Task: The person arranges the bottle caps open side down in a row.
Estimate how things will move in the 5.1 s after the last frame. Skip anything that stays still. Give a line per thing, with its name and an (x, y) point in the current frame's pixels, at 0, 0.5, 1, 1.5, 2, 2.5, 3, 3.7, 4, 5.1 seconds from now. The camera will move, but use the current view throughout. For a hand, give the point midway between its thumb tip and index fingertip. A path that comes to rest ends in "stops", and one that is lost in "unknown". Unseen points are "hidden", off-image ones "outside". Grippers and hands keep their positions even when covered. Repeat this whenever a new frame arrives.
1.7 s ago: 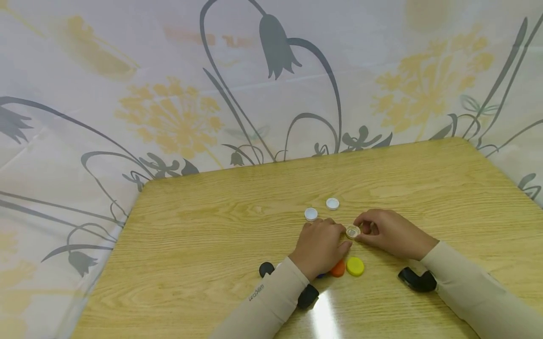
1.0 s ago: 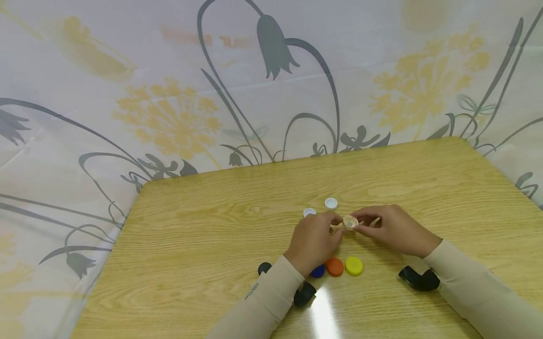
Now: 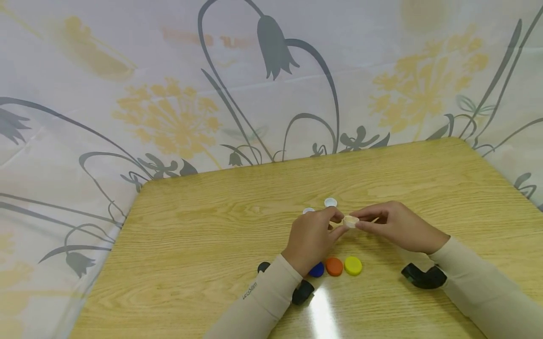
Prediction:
white bottle cap with gray-gold emblem: (350, 221) (352, 218) (351, 216) (352, 217) (352, 219) (359, 232) (365, 250) (369, 260) stops
left hand: (348, 222) (347, 220) (348, 220) (351, 216) (352, 219) (359, 233) (366, 253) (368, 261) (367, 260) (335, 234)
right hand: (354, 219) (356, 217) (353, 213) (353, 212) (353, 218) (361, 233) (368, 254) (371, 262) (370, 261) (366, 230)

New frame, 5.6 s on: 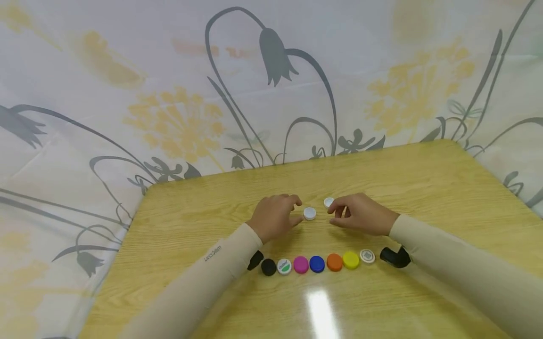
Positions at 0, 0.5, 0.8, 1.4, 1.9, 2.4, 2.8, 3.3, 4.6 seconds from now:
white bottle cap with blue label: (310, 214) (310, 213) (310, 213) (310, 213) (309, 199) (309, 198) (307, 195) (306, 198) (317, 203)
left hand: (304, 212) (306, 212) (307, 212) (310, 212) (309, 201) (309, 201) (306, 202) (307, 198) (319, 207)
right hand: (331, 218) (316, 214) (315, 213) (314, 214) (313, 203) (313, 201) (311, 197) (309, 197) (321, 205)

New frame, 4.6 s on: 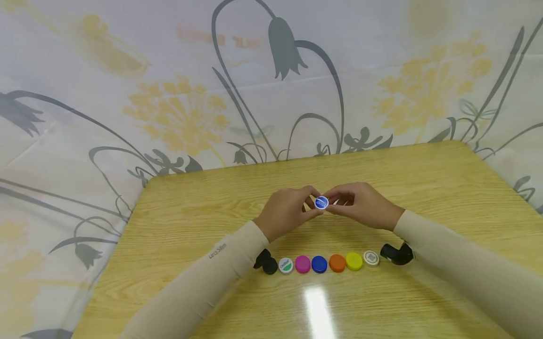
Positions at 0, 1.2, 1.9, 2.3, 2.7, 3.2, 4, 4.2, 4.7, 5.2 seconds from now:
white bottle cap with blue label: (322, 202) (386, 251) (388, 255) stops
left hand: (324, 206) (386, 252) (383, 257) (383, 257) (364, 229) (337, 201) (329, 204) stops
right hand: (326, 204) (391, 249) (393, 255) (393, 253) (379, 222) (347, 204) (338, 203) stops

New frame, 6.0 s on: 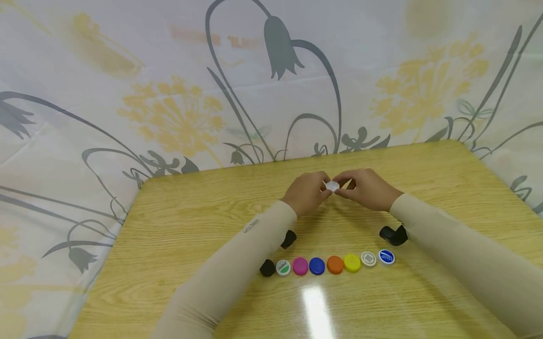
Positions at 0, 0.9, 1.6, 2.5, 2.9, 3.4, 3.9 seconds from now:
white bottle cap with teal lettering: (333, 186) (333, 184) (336, 187) (373, 217) (394, 239) (402, 252) (402, 255)
left hand: (333, 190) (333, 188) (337, 189) (372, 219) (392, 241) (401, 253) (398, 255)
right hand: (334, 190) (336, 185) (341, 184) (377, 219) (398, 239) (406, 249) (405, 253)

